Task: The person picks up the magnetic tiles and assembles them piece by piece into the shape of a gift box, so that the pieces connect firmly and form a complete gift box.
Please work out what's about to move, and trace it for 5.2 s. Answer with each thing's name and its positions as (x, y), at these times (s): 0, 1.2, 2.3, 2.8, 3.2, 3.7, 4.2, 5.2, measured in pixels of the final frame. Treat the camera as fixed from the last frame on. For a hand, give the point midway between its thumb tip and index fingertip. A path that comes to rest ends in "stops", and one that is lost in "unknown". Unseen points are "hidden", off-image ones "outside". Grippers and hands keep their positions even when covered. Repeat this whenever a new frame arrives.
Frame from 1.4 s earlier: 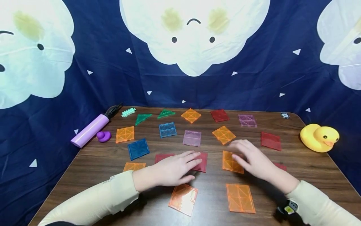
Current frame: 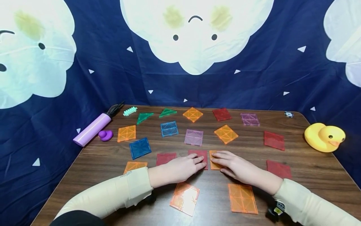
orange square magnetic tile: (226, 134) (223, 135) (218, 142) stops
left hand: (197, 167) (200, 173) (201, 172) (196, 162) (187, 143) (191, 148) (194, 151) (207, 161)
right hand: (211, 166) (218, 139) (211, 153) (211, 157) (209, 156) (209, 156) (208, 156) (242, 135)

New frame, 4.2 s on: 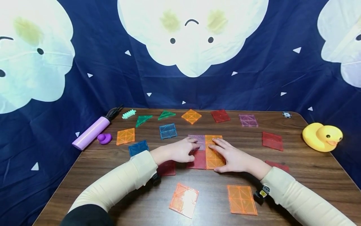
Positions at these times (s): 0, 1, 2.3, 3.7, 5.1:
red square magnetic tile: (272, 141) (272, 141) (234, 144) (231, 140) (231, 140)
red square magnetic tile: (278, 168) (278, 168) (278, 168) (277, 174) (235, 161)
left hand: (193, 153) (205, 162) unknown
right hand: (207, 157) (240, 136) (227, 147) (264, 174) (226, 165)

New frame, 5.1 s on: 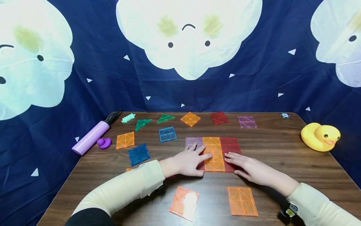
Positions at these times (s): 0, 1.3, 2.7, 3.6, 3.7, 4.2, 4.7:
light blue square magnetic tile: (168, 134) (168, 134) (176, 143) stops
red square magnetic tile: hidden (165, 169) (168, 169) (177, 160) stops
left hand: (204, 164) (167, 140) (166, 162) (173, 166) unknown
right hand: (225, 167) (214, 158) stops

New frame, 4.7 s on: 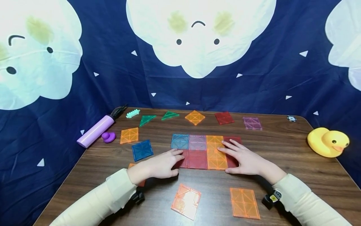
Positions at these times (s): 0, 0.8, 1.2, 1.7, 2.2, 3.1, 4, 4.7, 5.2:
orange square magnetic tile: (195, 117) (195, 117) (195, 117) (195, 117) (193, 118) (195, 123) (197, 129) stops
red square magnetic tile: (224, 118) (224, 118) (224, 118) (224, 118) (224, 118) (224, 118) (224, 118) (221, 120) (213, 128)
left hand: (177, 165) (177, 164) (181, 161) (190, 162) stops
right hand: (217, 161) (217, 161) (217, 162) (212, 145) (191, 122) (192, 129) (195, 130) (214, 122) (208, 131)

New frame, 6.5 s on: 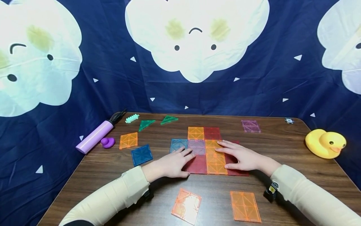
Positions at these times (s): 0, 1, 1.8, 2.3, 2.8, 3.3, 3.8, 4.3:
orange square magnetic tile: (187, 206) (188, 206) (196, 186) stops
orange square magnetic tile: (245, 206) (245, 206) (245, 206) (245, 206) (245, 206) (245, 206) (245, 206) (239, 201)
left hand: (188, 165) (180, 214) (190, 192) (192, 192) (191, 182) (191, 166) stops
right hand: (216, 159) (218, 160) (218, 160) (218, 160) (218, 160) (219, 162) (238, 202) (233, 210)

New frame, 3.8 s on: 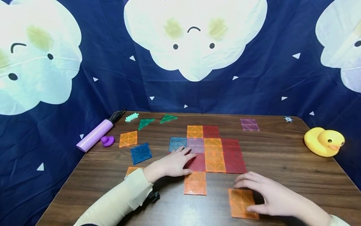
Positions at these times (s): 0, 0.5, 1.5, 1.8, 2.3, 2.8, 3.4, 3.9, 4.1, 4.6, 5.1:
red square magnetic tile: (231, 147) (231, 147) (231, 147) (231, 147) (230, 147) (230, 145) (227, 142) (226, 140) stops
red square magnetic tile: (235, 164) (235, 164) (235, 164) (235, 164) (234, 164) (235, 162) (232, 159) (230, 157) (227, 156) stops
orange square magnetic tile: (195, 183) (195, 183) (195, 183) (195, 183) (198, 183) (197, 183) (197, 176) (198, 168) (198, 167) (195, 163) (196, 166)
orange square magnetic tile: (243, 203) (237, 199) (217, 183) (217, 184) (217, 183) (218, 183) (219, 176) (218, 169) stops
left hand: (190, 164) (190, 164) (191, 164) (194, 170) (206, 186) (206, 185) (205, 181) (206, 167) (208, 164) (211, 169) (189, 140)
right hand: (235, 200) (231, 207) (210, 189) (223, 156) (230, 150) (236, 146) (230, 140) (225, 139) stops

